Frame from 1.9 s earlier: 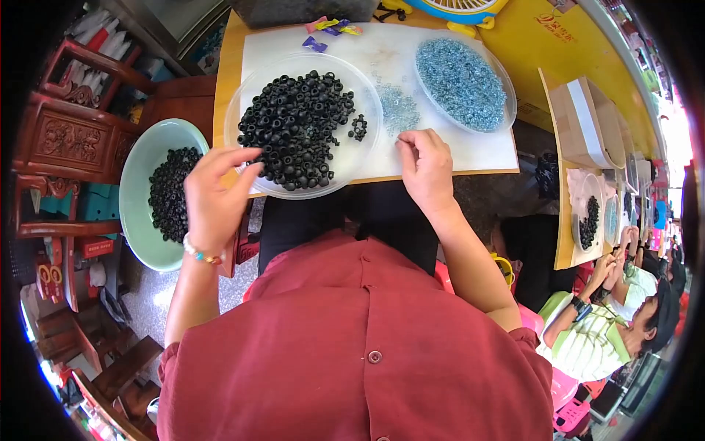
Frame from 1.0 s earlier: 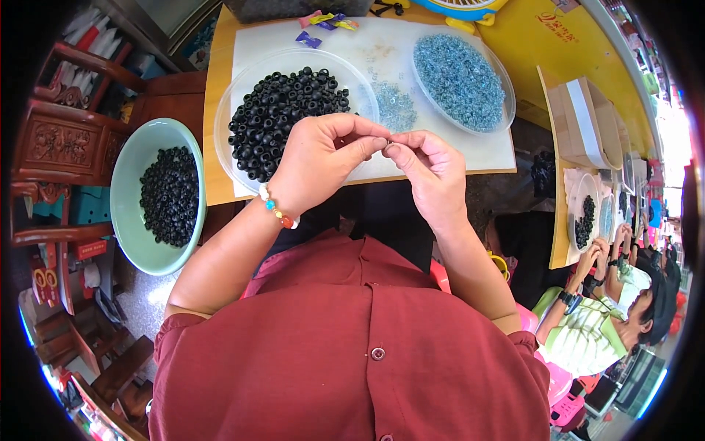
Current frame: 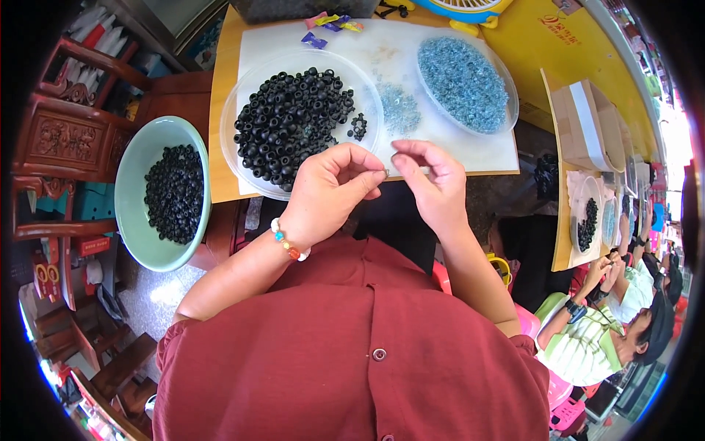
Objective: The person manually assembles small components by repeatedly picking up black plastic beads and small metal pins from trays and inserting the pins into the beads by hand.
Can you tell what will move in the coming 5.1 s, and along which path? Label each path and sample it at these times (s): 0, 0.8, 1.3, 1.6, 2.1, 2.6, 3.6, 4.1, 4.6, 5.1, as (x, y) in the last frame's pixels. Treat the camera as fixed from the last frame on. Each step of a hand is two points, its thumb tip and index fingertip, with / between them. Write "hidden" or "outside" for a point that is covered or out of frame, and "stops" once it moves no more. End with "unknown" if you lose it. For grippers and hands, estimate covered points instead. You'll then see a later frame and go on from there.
large black plastic bead: hidden (317, 112) (309, 173) (326, 194) (343, 235) (300, 196) (283, 184) (302, 182) (324, 193) (324, 195)
small translucent blue insert: (394, 155) (392, 166) (356, 184) (331, 204) hidden hidden hidden hidden hidden hidden
small black plastic cap: hidden hidden hidden hidden hidden hidden (339, 144) (336, 160) (329, 188) (331, 188)
left hand: (384, 172)/(383, 167) (318, 112)/(327, 106) (291, 172)/(317, 152) (306, 195)/(328, 173) (335, 238)/(347, 223) (288, 199)/(299, 174) (270, 186)/(285, 164) (287, 184)/(303, 160) (307, 196)/(322, 171) (313, 196)/(324, 171)
right hand: (400, 158)/(404, 146) (402, 166)/(398, 152) (370, 191)/(366, 173) (348, 208)/(349, 198) (352, 238)/(362, 224) (368, 153)/(368, 149) (356, 139)/(356, 140) (347, 162)/(347, 153) (342, 185)/(333, 174) (347, 184)/(340, 171)

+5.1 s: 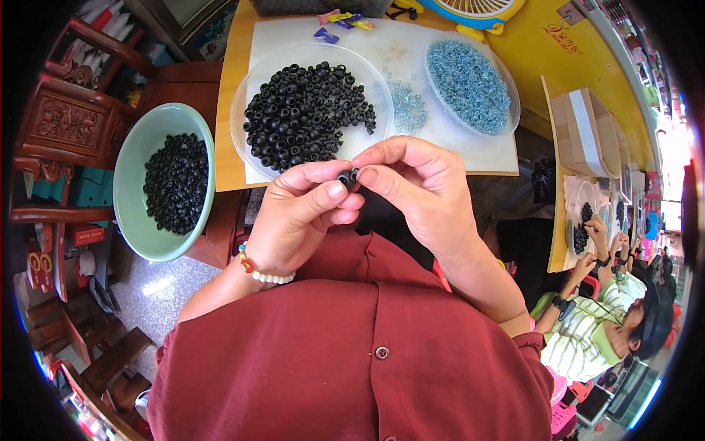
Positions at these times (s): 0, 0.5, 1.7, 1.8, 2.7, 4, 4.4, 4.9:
large black plastic bead: (346, 180) (343, 180) (182, 162) hidden hidden hidden hidden hidden
large black plastic bead: hidden hidden hidden hidden (311, 115) (351, 206) (333, 205) (308, 178)
small translucent blue insert: hidden hidden hidden hidden (427, 140) hidden (334, 204) (308, 177)
left hand: (333, 181)/(344, 158) (331, 185)/(340, 158) (186, 166)/(183, 151) (170, 181)/(167, 168) (316, 118)/(318, 105) (347, 212)/(357, 191) (323, 208)/(336, 190) (297, 183)/(312, 160)
right hand: (371, 169)/(364, 157) (366, 177)/(357, 164) (408, 158)/(404, 149) (424, 145)/(424, 139) (435, 138)/(434, 135) (366, 205)/(370, 189) (353, 198)/(350, 191) (355, 135)/(353, 130)

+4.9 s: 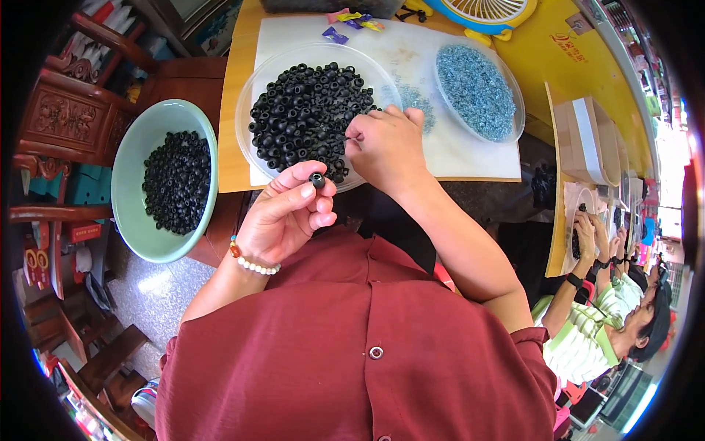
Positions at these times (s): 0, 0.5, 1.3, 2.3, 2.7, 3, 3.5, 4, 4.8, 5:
large black plastic bead: (317, 180) (344, 178) (362, 201) (349, 211) hidden hidden hidden hidden hidden hidden
large black plastic bead: hidden hidden hidden hidden hidden hidden hidden hidden (346, 138) (349, 155)
small translucent blue insert: (317, 179) (345, 177) hidden hidden hidden hidden hidden hidden hidden hidden
small black plastic cap: (347, 138) (367, 171) (372, 201) hidden hidden hidden hidden hidden hidden hidden
small translucent blue insert: hidden hidden hidden hidden hidden hidden hidden hidden (411, 137) (387, 160)
left hand: (306, 185)/(321, 161) (334, 183)/(347, 160) (356, 206)/(368, 184) (348, 219)/(360, 195) (173, 177)/(168, 159) (218, 165)/(215, 147) (340, 126)/(340, 123) (347, 112)/(349, 104) (338, 137)/(351, 120) (336, 156)/(350, 136)
right hand: (362, 137)/(360, 132) (380, 173)/(378, 165) (387, 202)/(390, 193) (372, 212)/(361, 213) (432, 147)/(431, 140) (411, 134)/(418, 135) (412, 133)/(416, 135) (422, 138)/(427, 139) (419, 141)/(417, 130) (399, 162)/(396, 148)

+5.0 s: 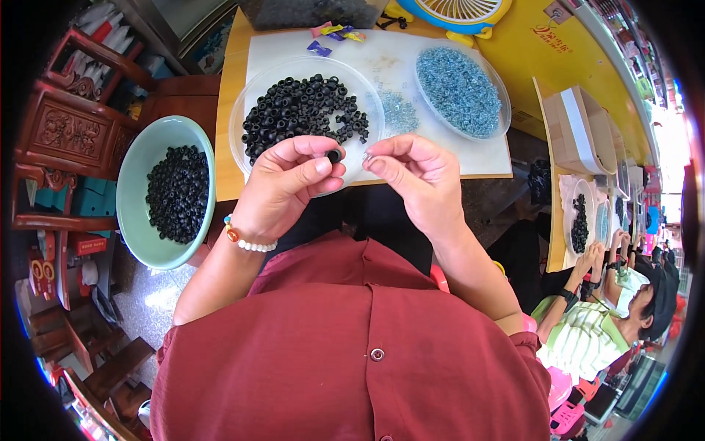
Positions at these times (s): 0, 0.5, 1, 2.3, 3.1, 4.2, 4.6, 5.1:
large black plastic bead: (333, 157) (344, 177) (338, 187) (296, 163) (315, 172) (329, 187) (328, 186) (338, 195)
small translucent blue insert: (368, 159) (352, 175) hidden hidden hidden hidden hidden hidden
small black plastic cap: hidden hidden hidden hidden (339, 162) (332, 184) hidden hidden
left hand: (321, 158)/(333, 139) (342, 190)/(343, 160) (335, 192)/(337, 174) (282, 159)/(298, 150) (300, 168)/(316, 155) (319, 180)/(332, 177) (321, 181)/(339, 173) (332, 191)/(343, 184)
right hand: (379, 160)/(375, 148) (366, 182)/(364, 168) (361, 192)/(361, 181) (362, 133)/(359, 132) (349, 156)/(339, 153) (345, 176)/(339, 180) (349, 177)/(328, 193) (351, 175)/(336, 192)

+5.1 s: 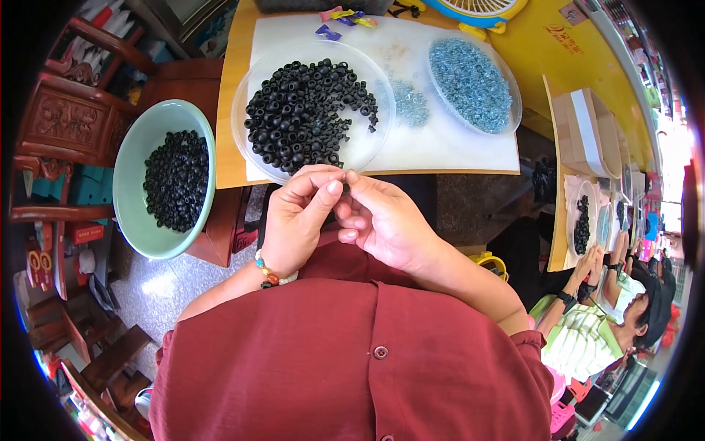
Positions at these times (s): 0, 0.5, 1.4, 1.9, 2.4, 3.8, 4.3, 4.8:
large black plastic bead: (345, 187) (335, 185) (278, 104) (258, 134) (330, 154) (359, 202) (329, 166) (324, 159)
left hand: (339, 183)/(350, 176) (330, 180)/(337, 177) (262, 104)/(280, 99) (245, 127)/(268, 118) (317, 142)/(337, 141) (354, 205)/(362, 196) (317, 164)/(331, 149) (310, 156)/(327, 139)
right hand: (359, 166)/(343, 185) (357, 172)/(345, 199) (305, 242)/(305, 249) (370, 212)/(367, 214) (404, 127)/(409, 122) (367, 206)/(378, 195) (364, 129)/(367, 127) (365, 125)/(364, 118)

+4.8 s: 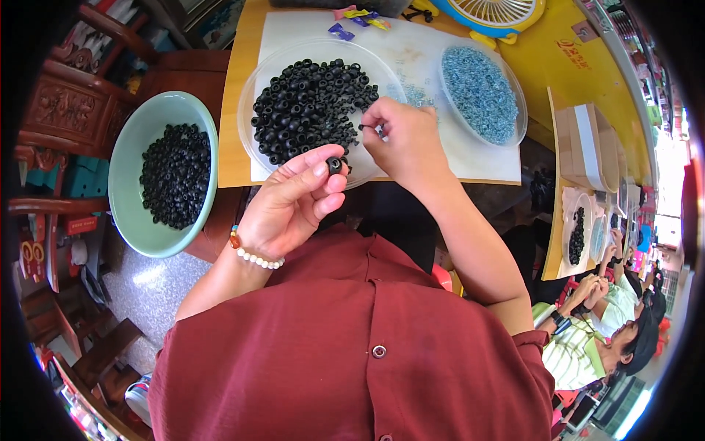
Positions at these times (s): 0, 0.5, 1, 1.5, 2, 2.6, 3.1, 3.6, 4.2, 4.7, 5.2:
large black plastic bead: (334, 165) (351, 179) (353, 188) (358, 207) (366, 220) hidden hidden hidden hidden hidden hidden
small black plastic cap: (361, 127) (369, 174) (364, 189) hidden hidden hidden hidden hidden hidden hidden hidden
left hand: (319, 161)/(337, 145) (332, 175)/(349, 157) (338, 187)/(352, 166) (358, 214)/(365, 191) (363, 230)/(372, 209) (177, 185)/(174, 164) (312, 126)/(310, 115) (306, 131)/(312, 125) (282, 130)/(290, 121) (291, 209)/(297, 206) (309, 222)/(311, 215)
right hand: (374, 130)/(374, 123) (384, 176)/(381, 162) (379, 188)/(373, 179) (384, 204)/(365, 194) (381, 217)/(372, 214) (436, 142)/(436, 136) (423, 132)/(428, 128) (415, 135)/(424, 138) (422, 136)/(431, 138) (422, 126)/(427, 121) (426, 122)/(430, 113)

